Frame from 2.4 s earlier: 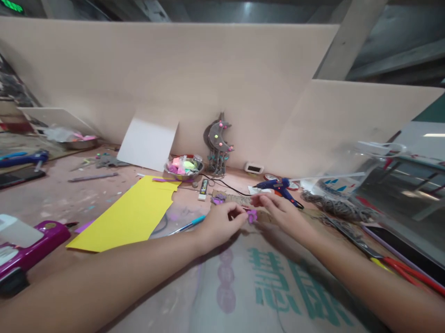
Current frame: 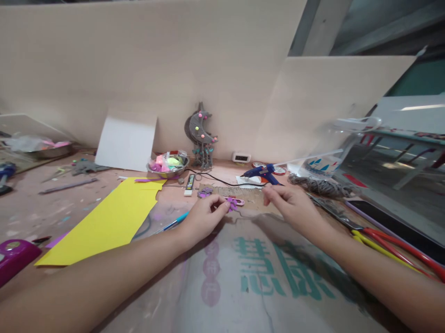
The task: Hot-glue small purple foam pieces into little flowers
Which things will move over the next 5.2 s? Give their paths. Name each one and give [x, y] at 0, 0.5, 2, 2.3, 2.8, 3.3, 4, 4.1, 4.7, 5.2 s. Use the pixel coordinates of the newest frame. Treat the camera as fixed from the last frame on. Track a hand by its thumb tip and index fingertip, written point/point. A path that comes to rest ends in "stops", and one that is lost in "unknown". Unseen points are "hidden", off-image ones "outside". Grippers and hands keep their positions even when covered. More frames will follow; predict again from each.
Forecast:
purple foam flower: [232, 203] [232, 203] [234, 202] [233, 203] [228, 200] [226, 195] stops
blue hot glue gun: [263, 171] [263, 171] [263, 171] [265, 174] [277, 182] [274, 205] [269, 210] stops
left hand: [230, 204]/[228, 211] [230, 203]/[228, 211] [228, 202]/[229, 209] [229, 203]/[230, 211] [230, 200]/[222, 206] [223, 196]/[223, 203] stops
right hand: [262, 190]/[266, 205] [242, 217]/[235, 205] [274, 177]/[274, 169] [263, 181]/[268, 186] [265, 187]/[261, 191] [260, 209]/[260, 210] [260, 215]/[263, 216] [259, 214]/[261, 216] [258, 215]/[260, 219] [258, 214]/[264, 220]

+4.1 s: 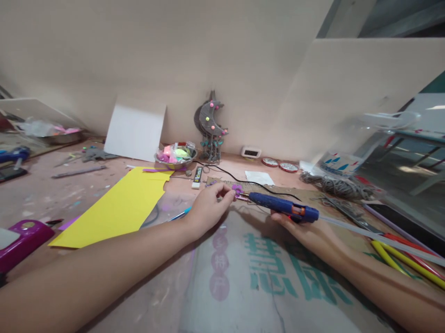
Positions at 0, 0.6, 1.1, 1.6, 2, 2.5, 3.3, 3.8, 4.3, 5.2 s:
purple foam flower: [237, 190] [238, 191] [237, 191] [237, 191] [237, 191] [240, 192] [240, 193] [240, 193] [242, 201] [246, 208]
blue hot glue gun: [286, 207] [285, 208] [286, 208] [286, 207] [286, 205] [304, 165] [278, 168] stops
left hand: [233, 192]/[234, 199] [234, 193]/[234, 201] [235, 192]/[235, 201] [234, 192]/[235, 201] [235, 192]/[235, 200] [235, 193]/[236, 201] [236, 194]/[237, 202] [237, 193]/[238, 202] [237, 201]/[237, 210] [241, 207]/[240, 215]
right hand: [273, 212]/[273, 214] [271, 213]/[272, 217] [271, 212]/[276, 218] [270, 212]/[275, 217] [271, 210]/[274, 212] [292, 172]/[287, 177] [278, 180]/[282, 175] [274, 193]/[272, 185] [257, 206]/[256, 209] [257, 207]/[255, 210]

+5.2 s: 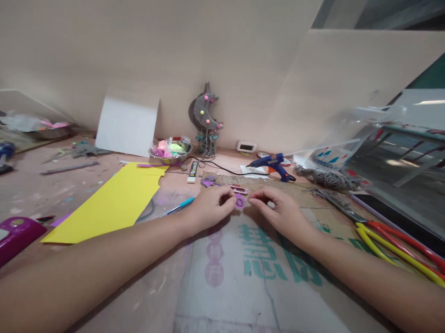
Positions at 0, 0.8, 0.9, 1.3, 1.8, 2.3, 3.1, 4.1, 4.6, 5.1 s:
right hand: [251, 199]/[249, 201] [246, 204]/[243, 206] [246, 203]/[245, 207] [246, 202]/[247, 208] [245, 203]/[245, 207] [246, 201]/[247, 207] [245, 201]/[244, 207] [248, 200]/[244, 205] [248, 201]/[246, 206] [261, 190]/[258, 191]

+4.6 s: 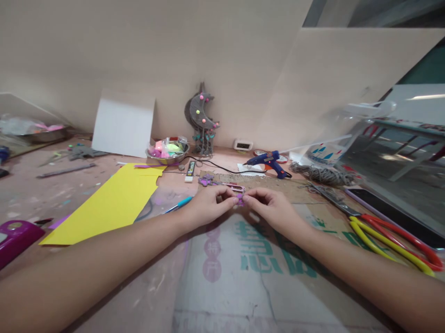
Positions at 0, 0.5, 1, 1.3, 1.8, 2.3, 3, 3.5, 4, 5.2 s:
purple foam flower: [240, 200] [237, 198] [238, 195] [235, 190] [237, 192] [236, 193] [237, 194] [237, 196] stops
small thread snips: [235, 188] [235, 188] [235, 188] [235, 188] [233, 182] [271, 152] [251, 196] stops
left hand: [239, 200]/[236, 204] [236, 199]/[232, 204] [238, 197]/[235, 202] [234, 189]/[230, 199] [234, 191]/[231, 199] [235, 192]/[230, 200] [233, 192]/[229, 200] [235, 194]/[231, 202] stops
right hand: [244, 198]/[242, 204] [256, 187]/[254, 188] [243, 197]/[243, 205] [265, 172]/[260, 170] [230, 188]/[223, 186] [273, 153]/[264, 160] [255, 198]/[248, 203] [255, 201]/[246, 193] stops

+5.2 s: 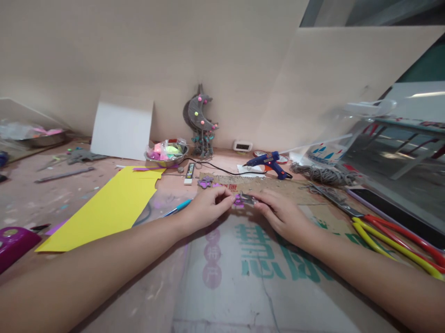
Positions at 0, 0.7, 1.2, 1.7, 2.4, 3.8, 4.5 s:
purple foam flower: [238, 200] [238, 201] [233, 191] [239, 197] [239, 197] [237, 205] [236, 203]
small thread snips: [250, 199] [250, 198] [245, 224] stops
left hand: [236, 198]/[232, 207] [236, 200]/[233, 208] [229, 189]/[229, 197] [235, 198]/[237, 201] [237, 203]/[242, 193] [235, 199]/[234, 206] [236, 198]/[235, 206]
right hand: [256, 203]/[245, 195] [257, 201]/[247, 197] [255, 212]/[247, 202] [242, 199]/[241, 205] stops

